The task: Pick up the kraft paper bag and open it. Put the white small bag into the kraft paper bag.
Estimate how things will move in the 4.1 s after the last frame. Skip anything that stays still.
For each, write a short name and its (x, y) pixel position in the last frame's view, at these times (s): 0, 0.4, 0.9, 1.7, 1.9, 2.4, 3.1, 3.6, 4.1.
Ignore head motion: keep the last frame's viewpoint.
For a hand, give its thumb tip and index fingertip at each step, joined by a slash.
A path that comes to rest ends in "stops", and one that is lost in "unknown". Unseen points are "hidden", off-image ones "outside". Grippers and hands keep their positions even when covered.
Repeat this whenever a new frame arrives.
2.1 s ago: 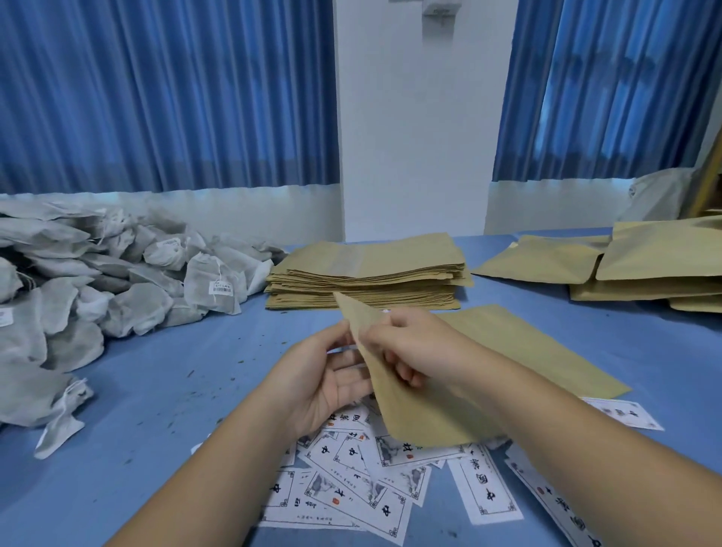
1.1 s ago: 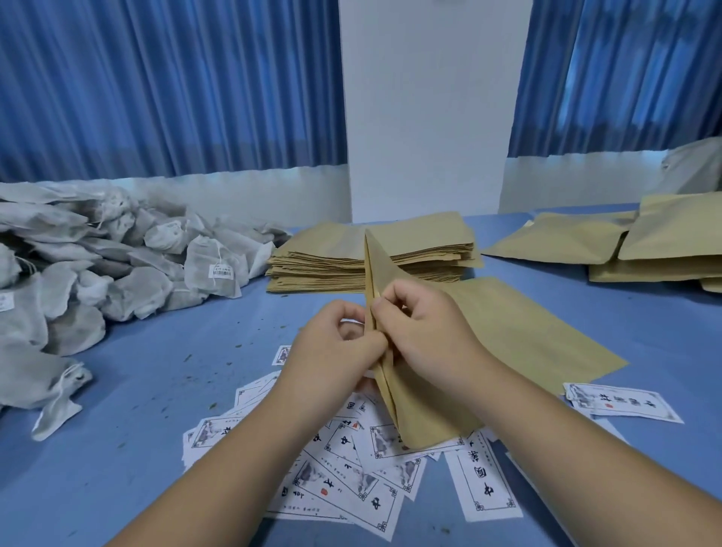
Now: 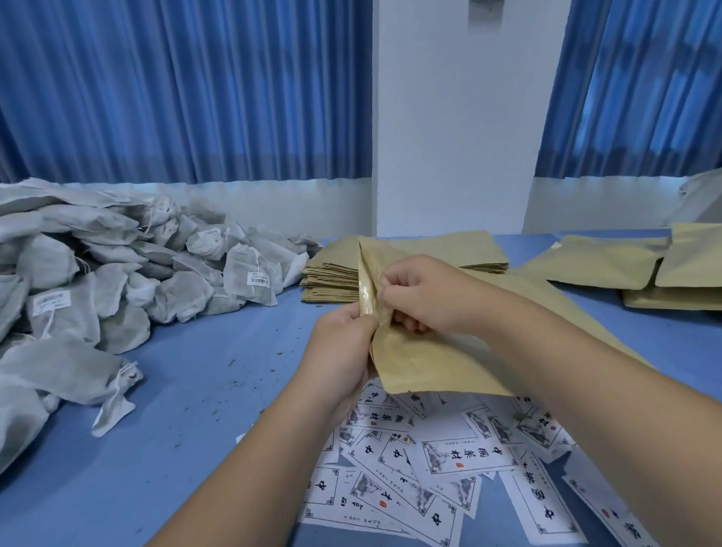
kraft paper bag: (485, 338) (495, 350) (483, 356) (456, 372) (486, 354) (448, 359) (423, 373) (417, 329) (426, 331)
left hand: (384, 324)/(403, 318) (389, 338)/(405, 336) (396, 328)/(419, 318) (384, 330)/(395, 336) (393, 337)/(403, 348) (356, 366)/(365, 354) (342, 334)/(349, 345) (329, 320)/(337, 319) (339, 329)/(351, 319)
right hand: (384, 296)/(392, 308) (375, 299)/(396, 311) (378, 295)/(410, 302) (380, 303)/(391, 302) (372, 304)/(378, 301) (398, 278)/(396, 277) (349, 299)/(357, 301) (511, 267)/(527, 294) (528, 293)/(537, 306)

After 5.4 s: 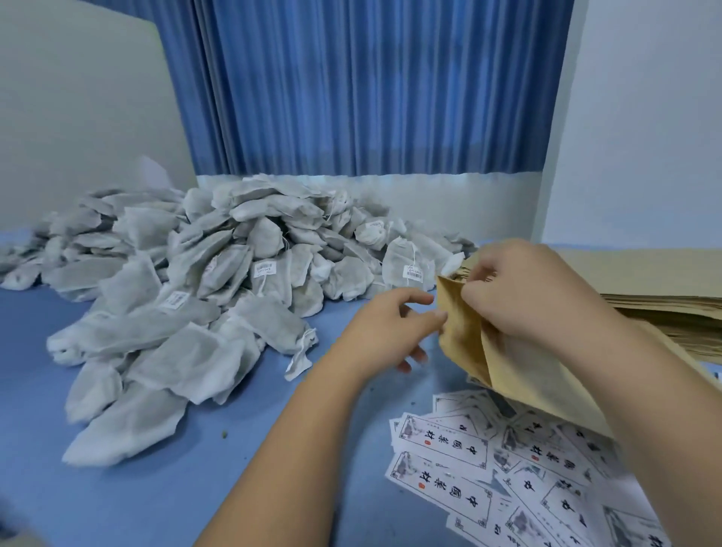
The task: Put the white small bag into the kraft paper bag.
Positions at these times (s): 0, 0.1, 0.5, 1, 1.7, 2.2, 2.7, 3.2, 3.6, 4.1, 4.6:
kraft paper bag: (553, 367) (548, 366) (540, 385) (532, 393) (541, 388) (553, 384) (586, 390) (599, 401) (579, 416) (561, 419) (561, 419)
white sachet with dangling tag: (274, 324) (274, 324) (284, 333) (226, 352) (235, 337) (258, 309) (369, 367) (372, 353) (384, 339) (381, 327) (386, 337)
flat white sachet: (194, 363) (194, 363) (194, 363) (182, 388) (201, 376) (221, 369) (346, 391) (340, 423) stops
left hand: (442, 313)/(436, 301) (382, 317)/(392, 302) (274, 329)/(301, 318) (190, 359)/(242, 318) (208, 370)/(245, 302) (242, 324)/(265, 288) (350, 385)/(381, 335) (390, 357)/(381, 345) (385, 328)/(395, 331) (395, 305)/(402, 299) (392, 298)/(396, 306)
right hand: (477, 287)/(469, 297) (474, 291)/(469, 299) (457, 310)/(455, 311) (451, 313)/(450, 317) (454, 316)/(450, 321) (463, 312)/(461, 310) (459, 323)/(457, 320) (451, 339)/(450, 330) (430, 351)/(445, 326) (417, 302)/(422, 300) (435, 286)/(424, 272)

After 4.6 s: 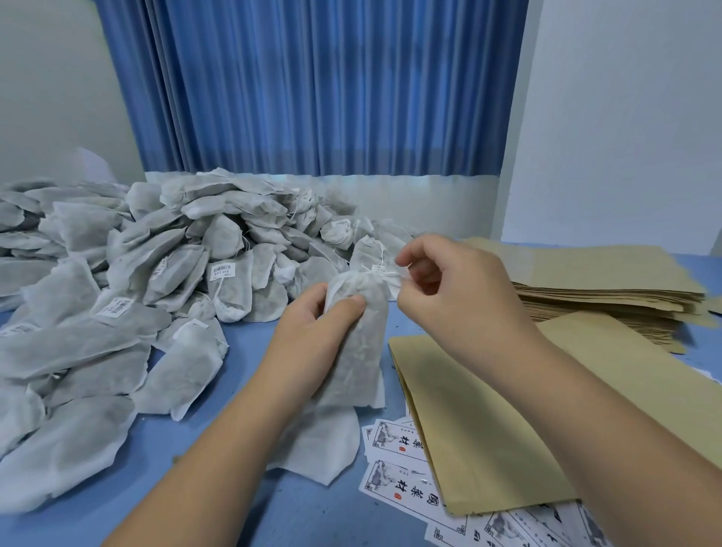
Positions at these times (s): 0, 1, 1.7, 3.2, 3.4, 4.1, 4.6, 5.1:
kraft paper bag: (541, 412) (541, 412) (541, 412) (553, 411) (554, 418) (587, 384) (582, 352) (614, 360)
white sachet with dangling tag: (358, 338) (348, 336) (336, 327) (304, 291) (295, 350) (407, 320) (425, 398) (412, 324)
flat white sachet: (318, 442) (318, 442) (318, 442) (318, 442) (318, 442) (335, 383) (344, 416) (371, 320)
left hand: (362, 297)/(367, 305) (339, 274)/(363, 286) (339, 289)/(347, 287) (288, 322)/(315, 266) (275, 373)/(304, 354) (393, 353)/(387, 341) (430, 402)/(415, 388) (422, 303)/(438, 306)
right hand: (407, 283)/(395, 268) (359, 306)/(346, 296) (387, 313)/(419, 326) (443, 341)/(439, 329) (441, 342)/(435, 332) (465, 315)/(463, 305) (492, 292)/(493, 282) (498, 300)/(500, 292)

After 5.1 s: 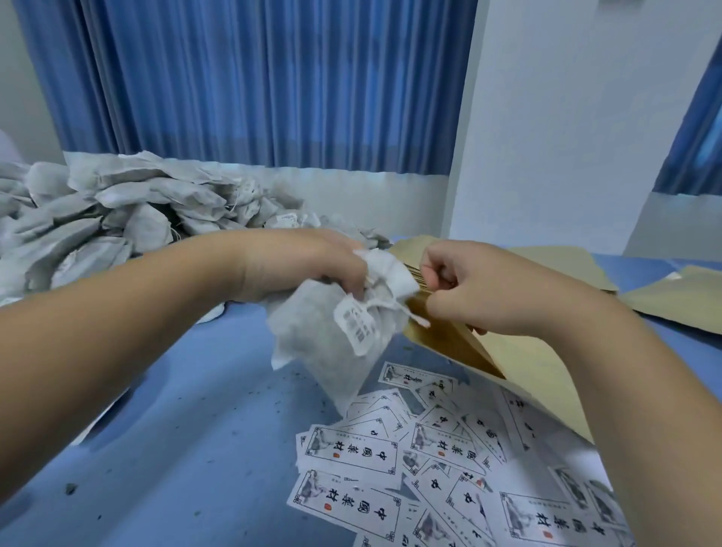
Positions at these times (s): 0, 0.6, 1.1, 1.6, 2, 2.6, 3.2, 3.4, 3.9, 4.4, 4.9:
kraft paper bag: (530, 361) (537, 362) (531, 357) (536, 347) (525, 352) (526, 348) (521, 339) (540, 299) (402, 288) (394, 307) (384, 315)
white sachet with dangling tag: (344, 327) (405, 356) (419, 339) (427, 339) (416, 369) (412, 317) (415, 299) (405, 301) (381, 304) (361, 307) (361, 307)
flat white sachet: (288, 327) (349, 386) (362, 362) (380, 369) (388, 380) (409, 330) hidden hidden hidden hidden hidden
white sachet: (96, 350) (96, 350) (96, 350) (96, 350) (96, 350) (96, 350) (96, 350) (96, 350) (96, 350) (34, 385) (107, 349)
left hand: (354, 305)/(371, 308) (419, 341)/(428, 327) (433, 314)/(402, 296) (447, 317)/(422, 327) (435, 316)/(419, 318) (435, 337)/(413, 292) (419, 305)/(407, 319) (401, 285)/(399, 297) (376, 286)/(380, 289) (132, 368)/(119, 344) (98, 302)/(104, 296)
right hand: (433, 300)/(434, 292) (446, 286)/(446, 277) (443, 279)/(444, 272) (447, 263)/(451, 258) (419, 278)/(426, 272) (420, 269)/(426, 265) (405, 235)/(412, 228) (405, 222)/(399, 215) (398, 248)/(394, 249) (377, 275)/(379, 276) (373, 282)/(376, 284)

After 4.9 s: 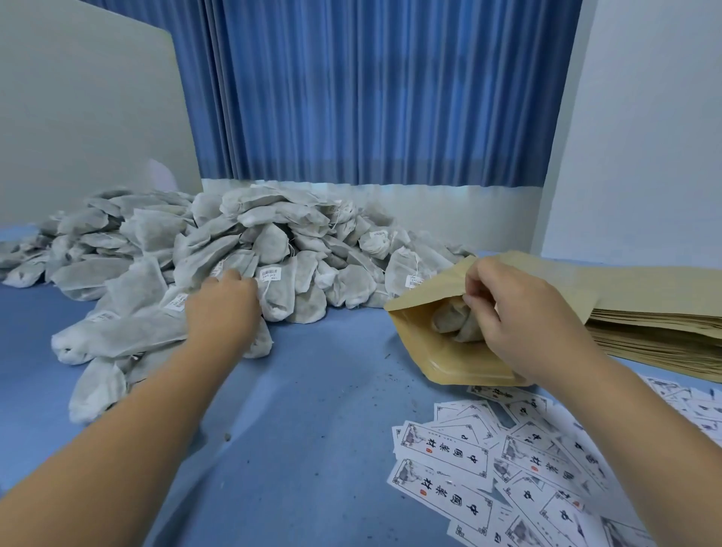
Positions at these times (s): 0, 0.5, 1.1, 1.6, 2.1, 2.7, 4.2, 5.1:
kraft paper bag: (479, 327) (483, 328) (518, 320) (530, 318) (519, 318) (511, 316) (531, 318) (515, 311)
white sachet: (254, 336) (248, 308) (447, 318) (515, 324) hidden hidden (518, 341) (518, 341)
small rounded white sachet: (352, 285) (352, 285) (352, 285) (352, 285) (352, 285) (352, 285) (455, 281) hidden
left hand: (241, 300)/(243, 296) (251, 334)/(247, 319) (418, 348)/(432, 310) (479, 340)/(485, 315) (497, 319)/(490, 295) (496, 332)/(478, 318) (453, 292)/(444, 299) (510, 309)/(508, 322)
right hand: (468, 297)/(472, 299) (468, 297)/(470, 300) (509, 265)/(511, 265) (513, 261)/(513, 260) (508, 269)/(505, 269) (503, 268)/(499, 267) (532, 257)/(529, 257) (513, 272)/(503, 270)

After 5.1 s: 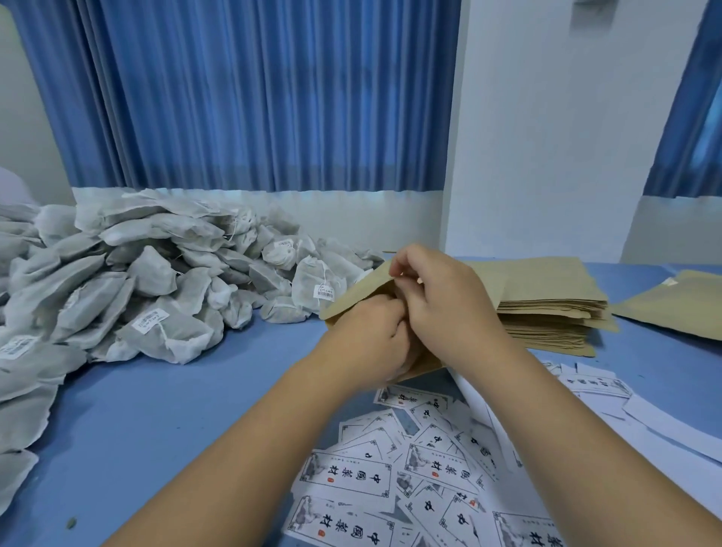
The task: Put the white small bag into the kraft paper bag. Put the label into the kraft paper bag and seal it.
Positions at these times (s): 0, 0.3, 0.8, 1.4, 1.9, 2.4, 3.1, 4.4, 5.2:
kraft paper bag: (406, 316) (418, 308) (444, 305) (447, 308) (482, 308) (518, 316) (494, 313) (471, 309) (507, 307)
white sachet: (408, 347) (408, 347) (408, 347) (408, 347) (456, 343) hidden hidden hidden hidden
small rounded white sachet: hidden hidden (449, 316) (433, 308) (464, 303) (471, 306) (482, 309) hidden hidden
white printed paper label: hidden hidden hidden hidden hidden hidden (433, 417) (481, 304) hidden
left hand: (405, 313)/(403, 327) (421, 313)/(415, 319) (449, 307)/(445, 303) (402, 291)/(427, 285) (441, 286)/(458, 279) (485, 273)/(499, 252) (439, 268)/(452, 271) (450, 280)/(458, 277) (461, 269)/(475, 277)
right hand: (402, 277)/(392, 275) (429, 272)/(416, 267) (454, 265)/(444, 257) (454, 263)/(439, 253) (471, 343)/(449, 320) (491, 306)/(477, 264) (417, 397)/(457, 414) (491, 309)/(499, 314) (451, 308)/(446, 313)

